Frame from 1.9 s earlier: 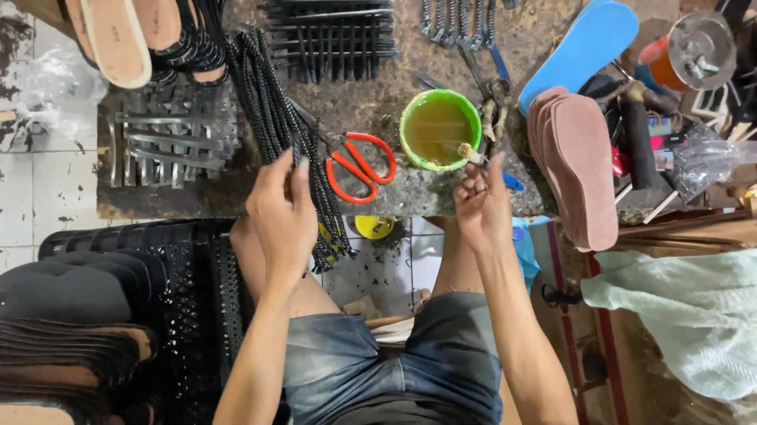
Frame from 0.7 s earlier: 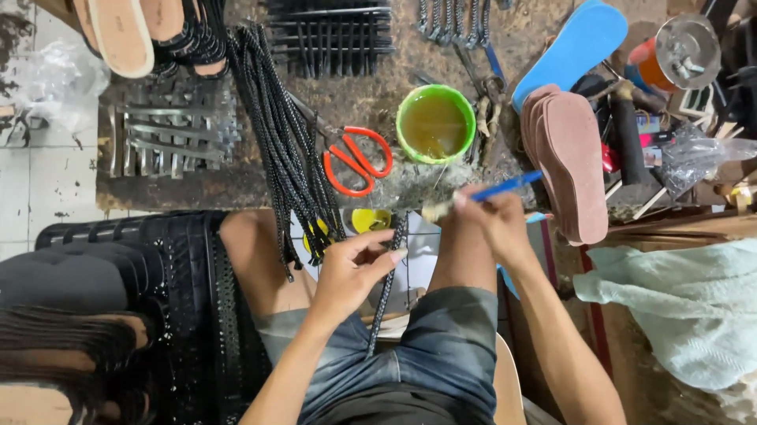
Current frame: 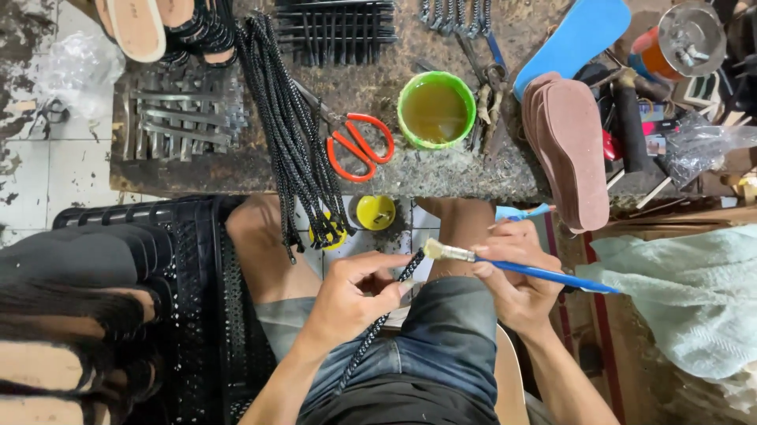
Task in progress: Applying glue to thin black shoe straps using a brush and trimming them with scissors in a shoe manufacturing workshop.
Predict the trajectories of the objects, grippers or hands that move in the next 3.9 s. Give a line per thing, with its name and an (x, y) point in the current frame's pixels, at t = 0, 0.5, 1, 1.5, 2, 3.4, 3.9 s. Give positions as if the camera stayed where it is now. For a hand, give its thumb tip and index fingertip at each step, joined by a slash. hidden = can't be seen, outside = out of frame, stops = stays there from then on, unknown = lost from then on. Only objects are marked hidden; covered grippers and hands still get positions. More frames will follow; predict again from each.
blue-handled glue brush: (520, 269) (537, 260) (557, 269) (530, 249) (485, 248) (503, 270) (516, 264)
thin black braided strap: (378, 321) (379, 308) (399, 251) (381, 258) (416, 211) (358, 162) (354, 161)
left hand: (401, 285)/(413, 258) (412, 282)/(418, 254) (446, 247)/(455, 229) (430, 255)/(441, 233) (434, 198)/(430, 183) (414, 193)/(409, 192) (409, 187)/(403, 198)
right hand: (463, 257)/(471, 246) (505, 250)/(510, 238) (530, 256)/(534, 243) (512, 238)/(512, 232) (456, 266)/(492, 220) (464, 250)/(468, 240) (471, 239)/(473, 233)

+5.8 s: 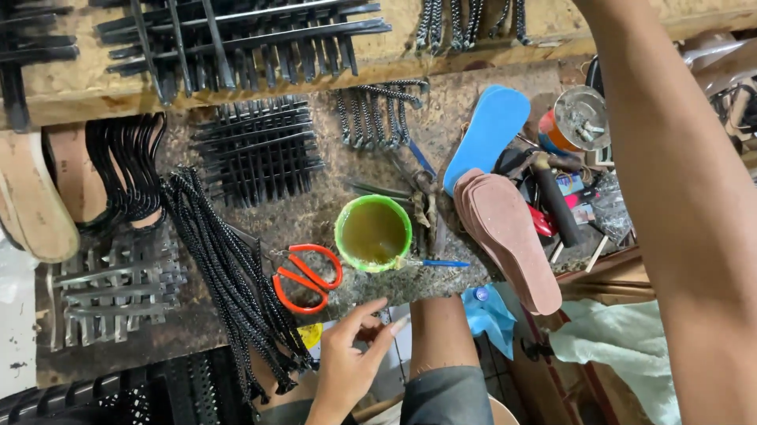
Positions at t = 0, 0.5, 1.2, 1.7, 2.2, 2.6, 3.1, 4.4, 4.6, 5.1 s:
blue-handled glue brush: (433, 263) (433, 263) (433, 263) (442, 267) (472, 339) (469, 356) (475, 367) (469, 422) (449, 424) outside
thin black braided strap: hidden hidden hidden (357, 389) (356, 390) outside outside (272, 342) stops
left hand: (398, 327)/(390, 302) (319, 301)/(317, 297) (273, 316)/(260, 310) (354, 372)/(347, 348) (359, 390)/(357, 366) outside/(368, 382) outside/(360, 383) (315, 383)/(316, 376) (313, 385)/(313, 379) (311, 383)/(310, 385)

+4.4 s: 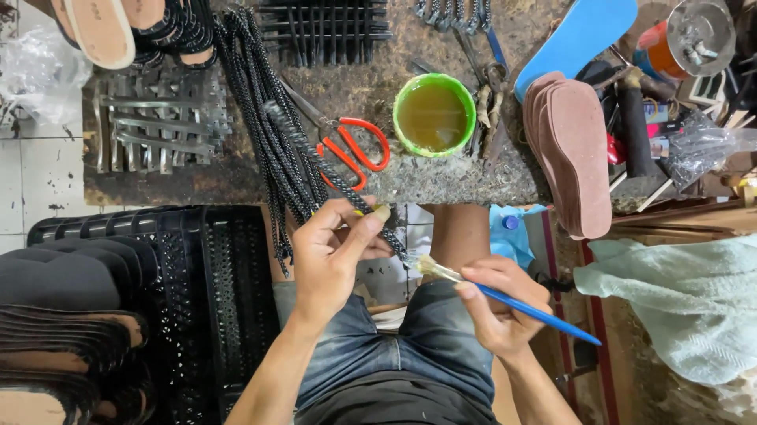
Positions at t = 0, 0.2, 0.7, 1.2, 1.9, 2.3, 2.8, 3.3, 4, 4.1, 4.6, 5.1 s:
blue-handled glue brush: (509, 301) (487, 300) (504, 303) (497, 259) (483, 157) stops
thin black braided strap: (335, 179) (331, 177) (333, 177) (315, 177) (392, 160) (473, 94) outside outside stops
bundle of black braided straps: (271, 132) (271, 132) (271, 132) (271, 132) (271, 132) (271, 132) (271, 132) (271, 132) (273, 130) (272, 131) (263, 134) (255, 135)
left hand: (381, 217)/(379, 215) (380, 217)/(376, 216) (379, 214)/(374, 219) (364, 202)/(360, 197) (426, 185)/(416, 183) (438, 111)/(433, 106) (413, 89)/(427, 80) (412, 107)/(408, 109) (269, 169)/(267, 167) (268, 168)/(269, 166) (286, 155)/(297, 161) (272, 122)/(282, 109)
right hand: (460, 282)/(463, 273) (444, 284)/(450, 274) (450, 280)/(457, 268) (446, 246)/(452, 241) (433, 203)/(446, 177) (457, 104)/(463, 87) outside (442, 35)/(442, 26) (292, 196)/(299, 181) (287, 192)/(296, 187) (308, 216)/(312, 210) (339, 261)/(334, 260)

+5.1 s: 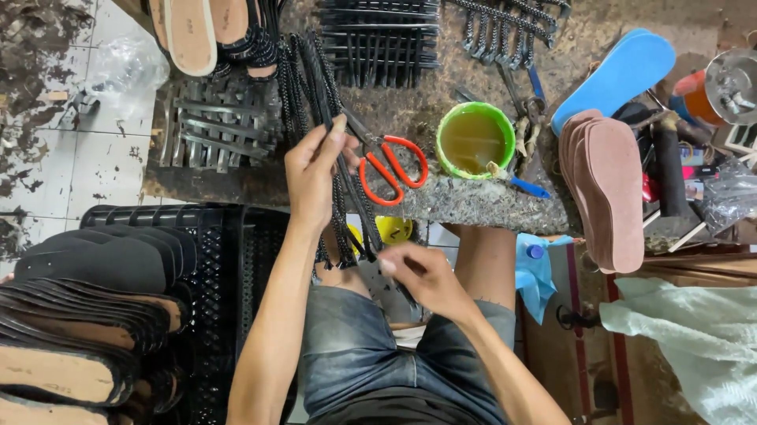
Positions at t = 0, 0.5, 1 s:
thin black braided strap: (347, 183) (437, 313) (435, 272)
left hand: (340, 130)/(347, 120) (423, 290)/(414, 252) (432, 299)/(430, 280)
right hand: (384, 264)/(379, 262) (449, 271)/(447, 253) (433, 274)/(440, 259)

